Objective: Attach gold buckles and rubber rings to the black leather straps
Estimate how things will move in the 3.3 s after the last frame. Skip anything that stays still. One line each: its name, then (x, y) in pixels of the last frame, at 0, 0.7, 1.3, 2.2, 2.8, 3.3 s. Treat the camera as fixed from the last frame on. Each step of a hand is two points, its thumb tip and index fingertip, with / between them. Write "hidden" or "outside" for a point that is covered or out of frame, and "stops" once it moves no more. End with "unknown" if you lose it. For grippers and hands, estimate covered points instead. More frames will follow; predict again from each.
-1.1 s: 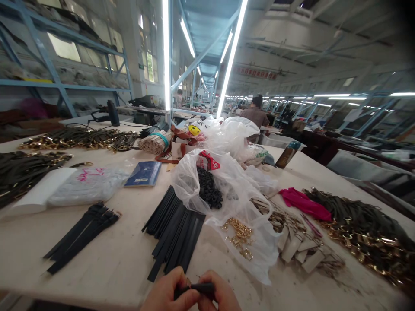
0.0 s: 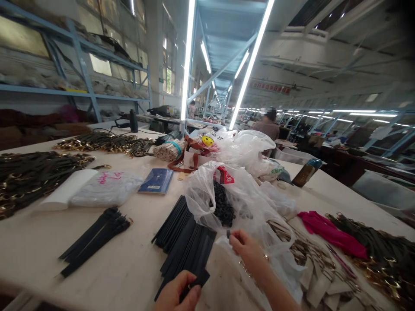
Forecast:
black leather strap: hidden (193, 300) (194, 304) outside outside outside
small black rubber ring: (229, 234) (207, 294) (208, 295) hidden hidden hidden
right hand: (231, 237)/(230, 242) (211, 286)/(202, 294) (212, 296)/(199, 292) (211, 302)/(206, 308) unknown

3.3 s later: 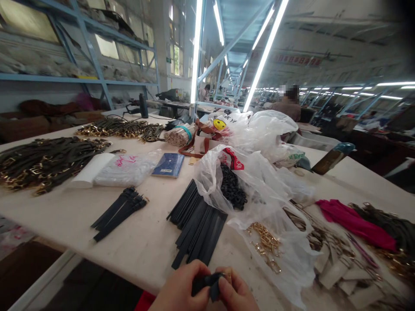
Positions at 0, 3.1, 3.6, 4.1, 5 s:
left hand: (208, 291)/(211, 285) (234, 176)/(231, 171) (251, 199)/(250, 194) (256, 218)/(256, 214) (253, 212)/(257, 209)

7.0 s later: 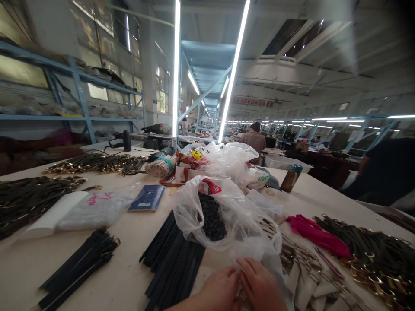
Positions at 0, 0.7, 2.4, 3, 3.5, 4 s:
black leather strap: hidden hidden (183, 280) (181, 290) (179, 300) (178, 304)
left hand: (235, 299)/(241, 281) (172, 267)/(175, 269) (189, 275)/(186, 264) (184, 286)/(183, 266) (182, 305)/(183, 283) (180, 308)/(188, 297)
right hand: (245, 273)/(237, 265) (225, 274)/(222, 266) unknown

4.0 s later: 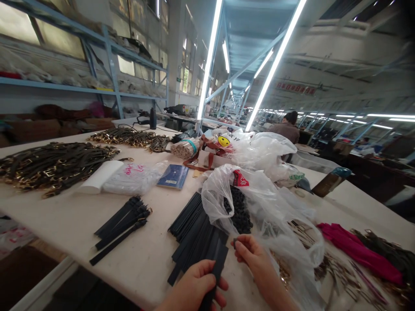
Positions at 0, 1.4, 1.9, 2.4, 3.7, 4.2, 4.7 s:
black leather strap: (214, 278) (226, 302) (229, 292) (232, 283) (229, 300) (227, 303) outside
gold buckle: hidden hidden hidden (258, 267) (244, 287) (237, 295) (229, 304)
small black rubber ring: (234, 244) (234, 295) hidden hidden hidden hidden hidden
left hand: (218, 283)/(223, 275) outside unknown
right hand: (237, 240)/(236, 241) (233, 302)/(231, 295) (267, 275)/(261, 275) (261, 276)/(257, 280) (248, 283)/(244, 280) unknown

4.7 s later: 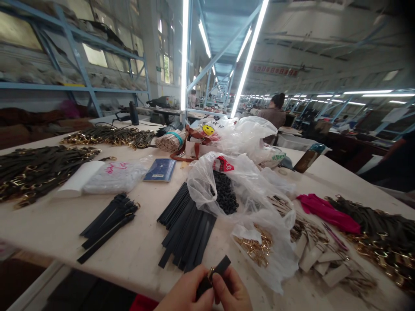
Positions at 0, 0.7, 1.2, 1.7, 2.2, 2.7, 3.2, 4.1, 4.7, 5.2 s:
black leather strap: (209, 280) (211, 279) (211, 286) (210, 276) (210, 266) (213, 271) (208, 252) (204, 262) (207, 271) (205, 272)
gold buckle: (211, 274) (210, 276) (209, 280) (208, 272) (208, 265) (211, 271) hidden hidden hidden (205, 270)
small black rubber ring: hidden hidden hidden hidden hidden hidden (229, 210) (214, 253) (216, 265) hidden
left hand: (212, 291)/(215, 294) (213, 281)/(210, 291) (210, 286)/(206, 294) (210, 278)/(206, 286) (211, 268)/(209, 276) (215, 276)/(207, 283) (211, 255)/(212, 258) (208, 263)/(207, 275) (212, 271)/(211, 286) (202, 281)/(212, 265)

